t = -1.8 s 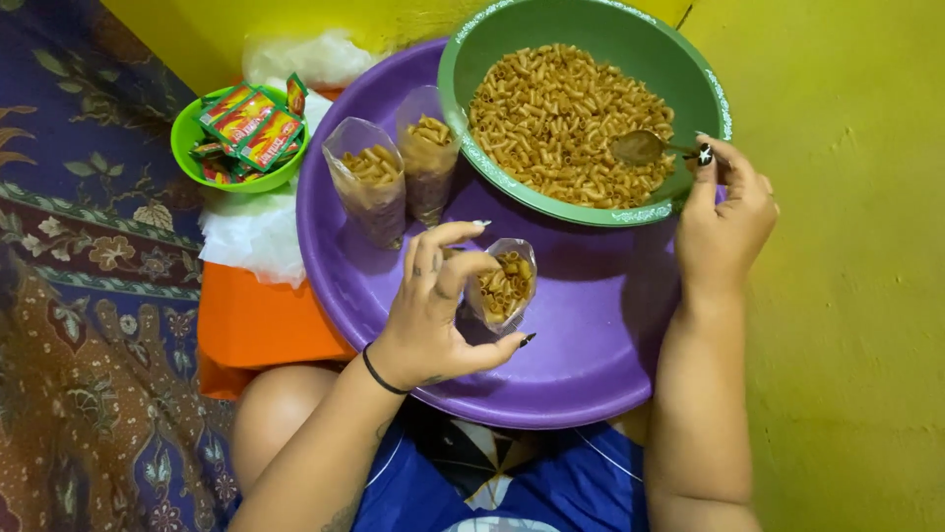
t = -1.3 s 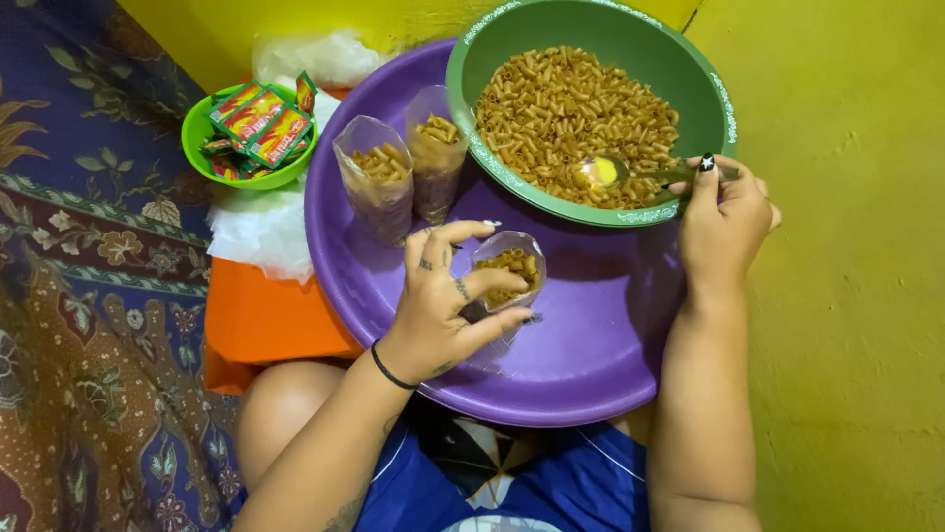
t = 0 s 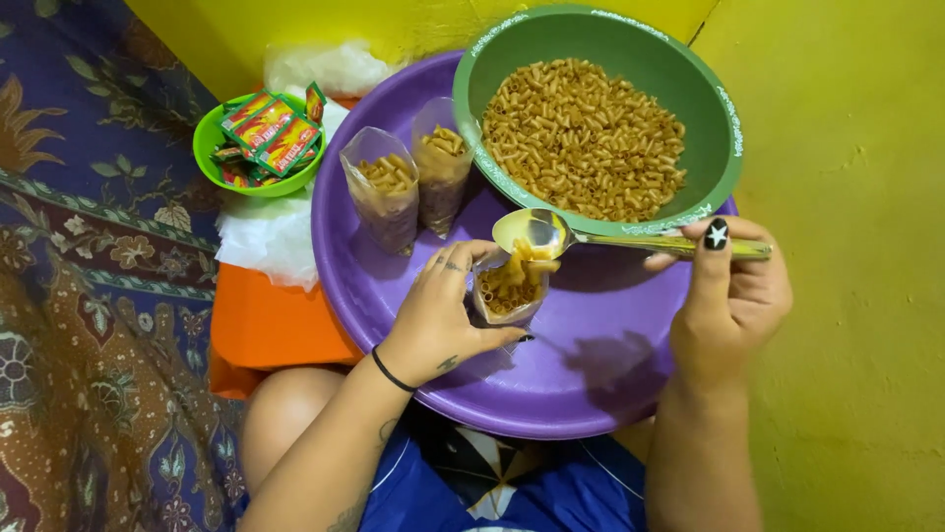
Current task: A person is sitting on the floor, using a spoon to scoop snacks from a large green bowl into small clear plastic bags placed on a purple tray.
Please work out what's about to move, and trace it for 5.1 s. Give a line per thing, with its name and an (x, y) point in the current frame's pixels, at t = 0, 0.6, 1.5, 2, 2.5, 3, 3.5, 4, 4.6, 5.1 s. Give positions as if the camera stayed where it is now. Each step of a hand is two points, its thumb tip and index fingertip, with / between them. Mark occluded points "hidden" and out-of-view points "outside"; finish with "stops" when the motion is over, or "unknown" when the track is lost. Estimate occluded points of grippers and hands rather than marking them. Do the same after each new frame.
metal spoon: (628, 242) (642, 253) (571, 298) (598, 299) (578, 295) (575, 298) (588, 299) (591, 310) (563, 301) (579, 295)
clear plastic snack bag: (509, 290) (509, 289) (510, 299) (517, 294) (518, 289) (518, 296) (512, 302) (516, 309) (511, 314) (517, 309)
left hand: (514, 337)/(495, 251) (506, 334)/(501, 256) (515, 330)/(483, 239) (511, 326)/(490, 244) (517, 323)/(493, 245) (504, 335)/(498, 246) (498, 348)/(498, 250) (489, 326)/(496, 236) (503, 331)/(501, 240) (505, 330)/(493, 240)
right hand: (708, 237)/(701, 229) (746, 299)/(733, 280) (601, 312)/(599, 310) (640, 321)/(632, 315) (604, 315)/(605, 307) (597, 316)/(597, 309) (610, 317)/(608, 311) (616, 323)/(616, 319) (587, 319)/(584, 313) (604, 315)/(605, 303)

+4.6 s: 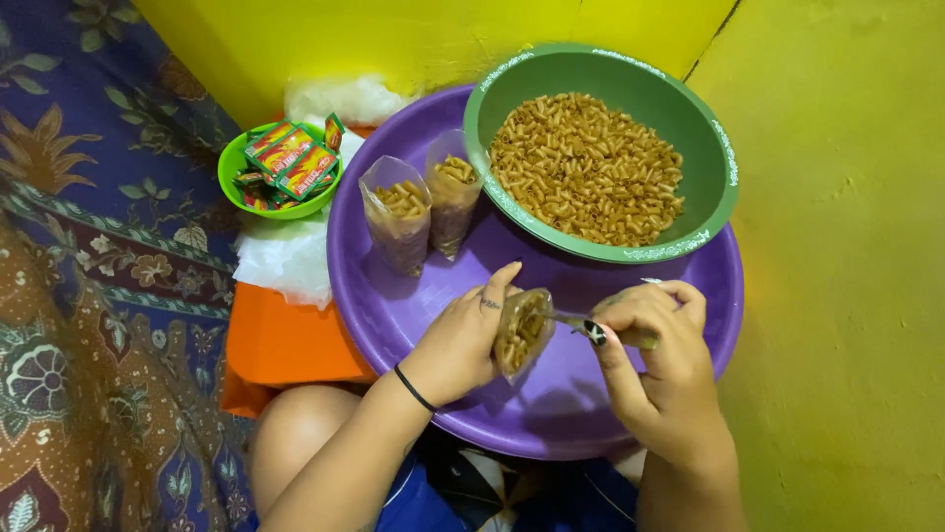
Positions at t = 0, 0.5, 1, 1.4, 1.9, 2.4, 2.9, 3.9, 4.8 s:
metal spoon: (576, 321) (591, 315) (610, 303) (594, 283) (598, 299) (600, 298) (613, 292) (592, 294) (584, 305)
clear plastic snack bag: (523, 334) (529, 329) (534, 312) (522, 318) (525, 308) (524, 305) (522, 302) stops
left hand: (514, 351)/(514, 263) (517, 349)/(505, 263) (527, 338)/(507, 265) (538, 368)/(516, 262) (510, 350)/(506, 256) (513, 344)/(505, 258) (524, 347)/(504, 256) (519, 356)/(502, 250) (529, 342)/(509, 329)
right hand: (598, 338)/(596, 333) (614, 334)/(616, 323) (635, 323)/(635, 316) (627, 284)/(636, 277) (621, 309)/(623, 304) (626, 307)/(630, 303) (637, 305)/(634, 299) (611, 305)/(613, 300) (604, 316)/(609, 311)

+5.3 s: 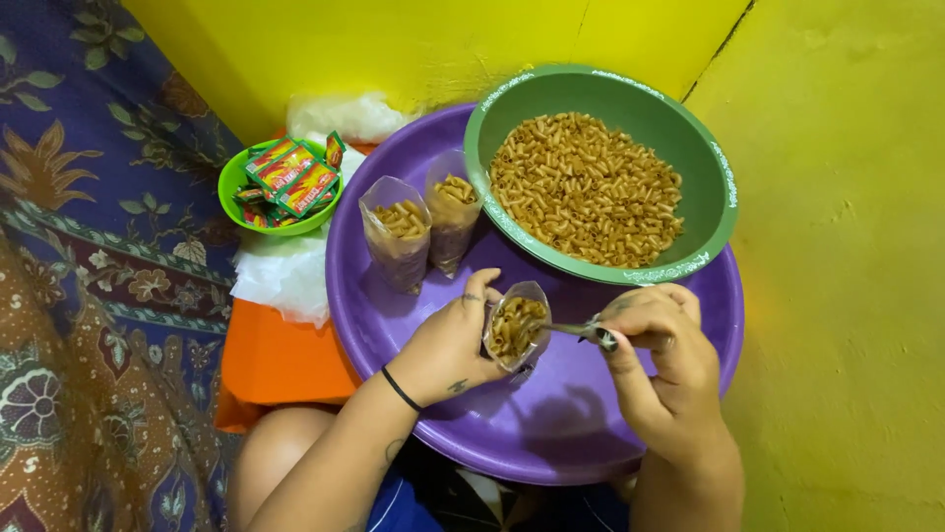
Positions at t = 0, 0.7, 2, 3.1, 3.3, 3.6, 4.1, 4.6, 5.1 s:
metal spoon: (579, 330) (582, 328) (663, 221) (651, 237) (651, 255) (639, 286) (601, 342) (589, 354) (605, 342)
left hand: (514, 370)/(491, 270) (519, 363)/(494, 265) (532, 367)/(516, 324) (529, 382)/(493, 267) (528, 374)/(493, 262) (523, 365)/(504, 275) (528, 361)/(510, 292) (511, 369)/(513, 289) (503, 333)/(480, 292)
right hand: (597, 339)/(602, 338) (601, 339)/(601, 338) (703, 225)/(696, 217) (724, 216)/(713, 218) (721, 245)/(720, 239) (712, 291)/(710, 279) (618, 369)/(618, 362) (602, 382)/(598, 370) (635, 365)/(629, 360)

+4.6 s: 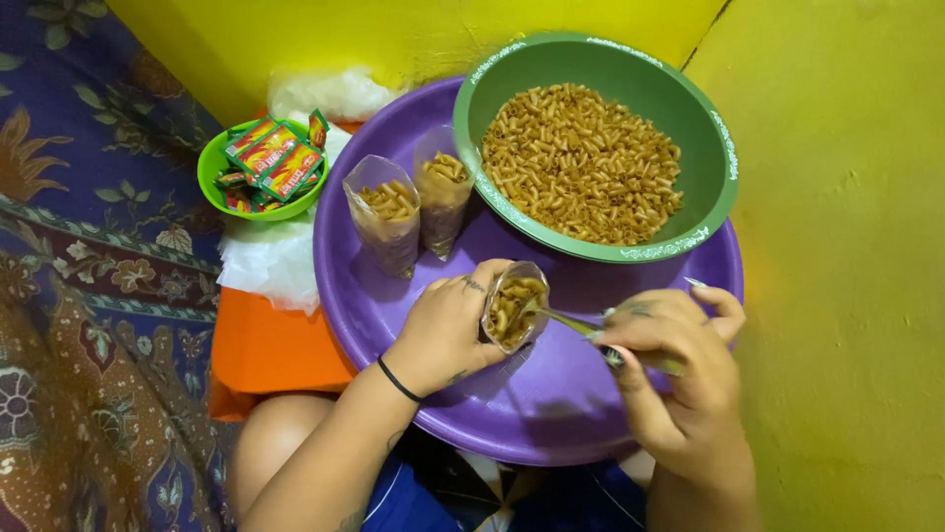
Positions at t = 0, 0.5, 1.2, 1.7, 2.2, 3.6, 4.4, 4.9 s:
metal spoon: (588, 330) (604, 317) (605, 305) (596, 302) (581, 303) (601, 297) (638, 216) (619, 223)
left hand: (509, 348)/(510, 267) (501, 312)/(477, 271) (486, 278)/(486, 240) (529, 348)/(495, 250) (516, 353)/(488, 238) (510, 342)/(495, 237) (537, 329)/(524, 319) (503, 280)/(488, 261)
right hand: (601, 358)/(597, 346) (634, 339)/(629, 335) (637, 320)/(630, 313) (621, 310)/(611, 303) (605, 311)/(603, 306) (628, 306)/(624, 298) (687, 208)/(669, 215) (664, 209)/(654, 220)

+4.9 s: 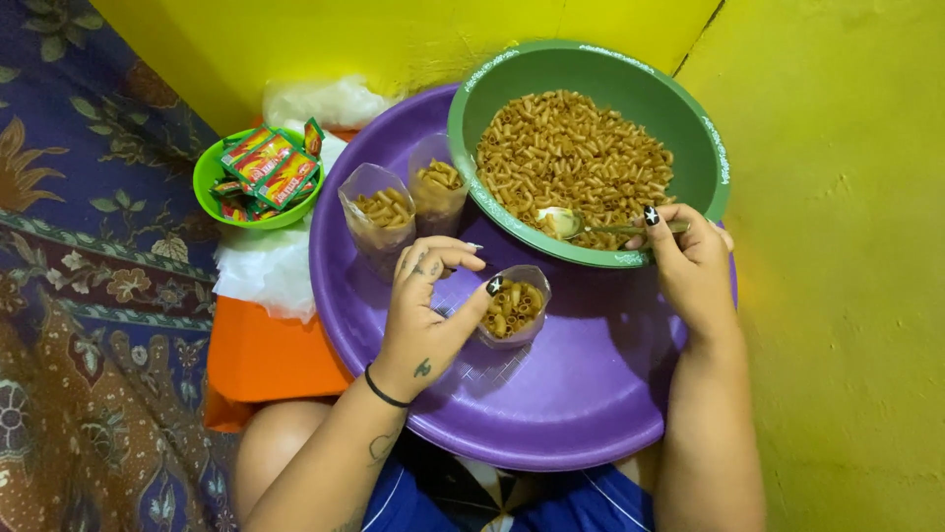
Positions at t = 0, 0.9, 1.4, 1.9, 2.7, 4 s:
metal spoon: (613, 229) (616, 264) (585, 318) (570, 320) (564, 317) (569, 312)
left hand: (495, 287)/(481, 268) (474, 289)/(467, 240) (507, 343)/(488, 255) (517, 351)/(500, 261) (514, 348)/(495, 257) (505, 344)/(497, 256)
right hand: (657, 215)/(647, 226) (687, 276)/(664, 262) (598, 341)/(596, 332) (592, 343)/(585, 334) (582, 332)/(581, 325) (586, 329)/(584, 327)

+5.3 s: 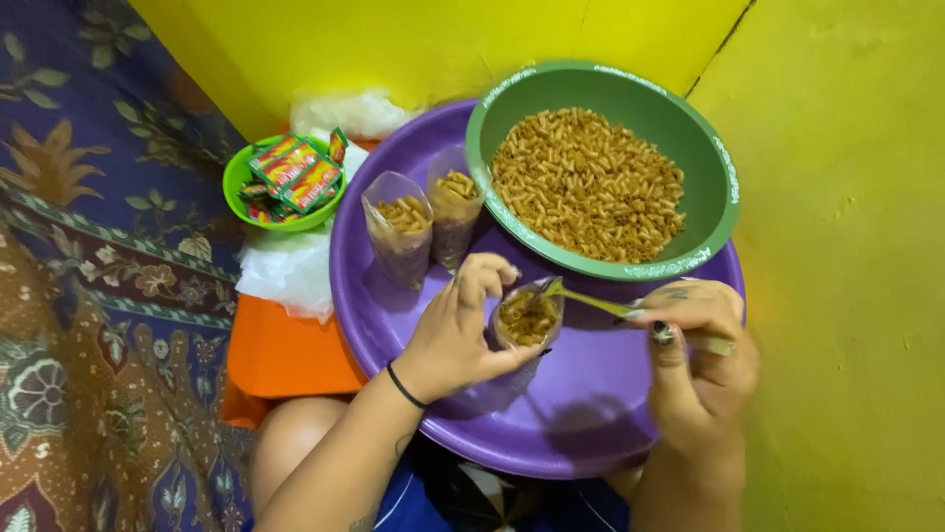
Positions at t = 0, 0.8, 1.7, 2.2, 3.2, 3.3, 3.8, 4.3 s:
metal spoon: (620, 309) (638, 219) (648, 260) (626, 340) (607, 334) (631, 338) (632, 347) (624, 333)
left hand: (534, 347)/(494, 290) (532, 325)/(530, 318) (530, 363)/(507, 267) (528, 352)/(523, 275) (527, 355)/(525, 278) (547, 345)/(516, 273) (504, 305)/(517, 269) (503, 296)/(516, 263)
right hand: (649, 325)/(638, 318) (677, 223)/(658, 214) (733, 257)/(706, 262) (645, 373)/(646, 358) (626, 361)/(623, 345) (654, 365)/(651, 351) (654, 371)/(648, 358) (644, 355)/(636, 342)

